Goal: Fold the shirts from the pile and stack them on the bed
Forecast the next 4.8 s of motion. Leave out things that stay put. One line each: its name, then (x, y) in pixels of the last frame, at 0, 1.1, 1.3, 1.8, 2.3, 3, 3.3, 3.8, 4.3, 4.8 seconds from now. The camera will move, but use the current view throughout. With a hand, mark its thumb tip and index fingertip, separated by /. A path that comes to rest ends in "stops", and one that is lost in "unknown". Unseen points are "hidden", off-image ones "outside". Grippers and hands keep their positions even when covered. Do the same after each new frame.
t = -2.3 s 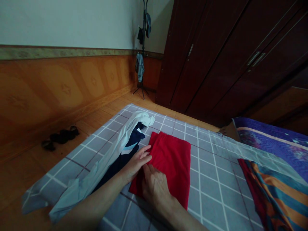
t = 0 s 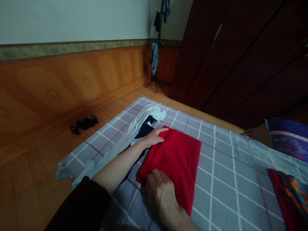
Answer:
red shirt: (173, 162) (174, 164) (175, 167) (178, 174) (179, 178) (198, 203) (202, 190) (201, 189) (207, 191) (206, 197)
left hand: (163, 142)/(170, 130) (164, 140)/(168, 128) (171, 143)/(176, 132) (176, 156)/(179, 144) (179, 160)/(181, 146) (184, 176)/(188, 160) (202, 200)/(212, 192) (209, 173)/(214, 161) (209, 159)/(213, 147) (203, 173)/(211, 160)
right hand: (152, 181)/(148, 186) (162, 197)/(153, 186) (178, 205)/(167, 190) (194, 219)/(184, 215) (190, 222)/(181, 216) outside outside outside/(178, 211) outside/(179, 208) outside/(179, 212)

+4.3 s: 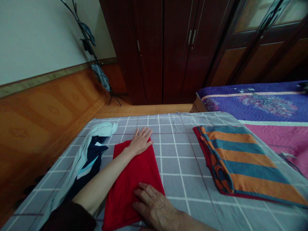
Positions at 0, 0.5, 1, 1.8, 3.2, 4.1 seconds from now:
left hand: (154, 145)/(155, 134) (149, 160)/(152, 145) (144, 164)/(148, 147) (122, 156)/(124, 144) (126, 157)/(120, 147) (136, 187)/(133, 166)
right hand: outside/(133, 206) outside/(133, 210) (141, 164)/(142, 146) (139, 168)/(142, 149) unknown

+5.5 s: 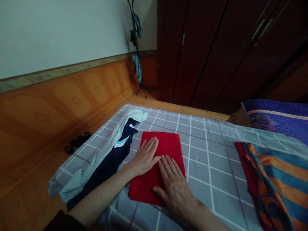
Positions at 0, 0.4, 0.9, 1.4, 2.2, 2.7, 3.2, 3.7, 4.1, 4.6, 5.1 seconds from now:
left hand: (158, 158)/(158, 142) (158, 154)/(151, 137) (153, 144)/(155, 135) (145, 142)/(142, 133) (149, 170)/(149, 152) (154, 149)/(151, 134) (159, 145)/(155, 133) (155, 151)/(152, 137) (147, 169)/(144, 151) (163, 178)/(159, 152) (165, 179)/(159, 152)
right hand: (157, 186)/(159, 162) (155, 185)/(159, 161) (155, 150)/(156, 139) (154, 151)/(161, 138) (154, 151)/(161, 138) (155, 151)/(161, 139) (156, 151)/(160, 139) (155, 151)/(161, 138) (155, 151)/(160, 138) (156, 152)/(156, 141) (171, 141)/(178, 131)

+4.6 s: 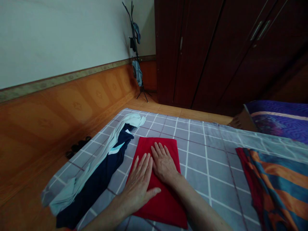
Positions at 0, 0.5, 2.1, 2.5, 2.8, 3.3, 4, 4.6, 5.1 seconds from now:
red shirt: (156, 180) (156, 180) (152, 177) (153, 176) (154, 171) (190, 193) outside outside outside
left hand: (158, 188)/(153, 159) (160, 189)/(154, 159) (153, 143)/(152, 140) (153, 145)/(152, 144) (155, 146)/(154, 145) (181, 161)/(179, 159) outside (307, 165)/(299, 165) (302, 167)/(279, 161)
right hand: (152, 159)/(152, 147) (168, 147)/(175, 136) unknown

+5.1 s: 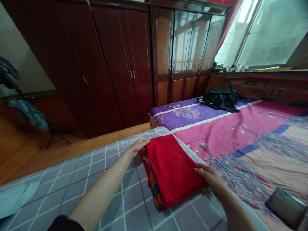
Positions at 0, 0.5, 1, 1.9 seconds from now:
left hand: (152, 142)/(150, 144) (150, 169)/(153, 157) (153, 180)/(161, 173) (156, 197)/(157, 200)
right hand: (192, 168)/(190, 167) (175, 193)/(171, 168) (174, 171)/(174, 177) (162, 204)/(160, 186)

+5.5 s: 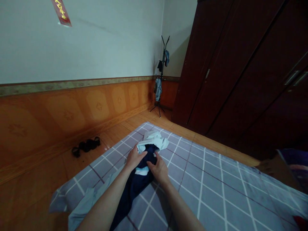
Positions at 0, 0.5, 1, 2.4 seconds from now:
navy polo shirt: (139, 180) (143, 188) (181, 206) outside
pale blue shirt: (132, 160) (130, 161) (128, 162) (133, 176)
right hand: (149, 161)/(154, 152) (183, 194)/(183, 195) (267, 221)/(270, 220) (211, 197)/(205, 190)

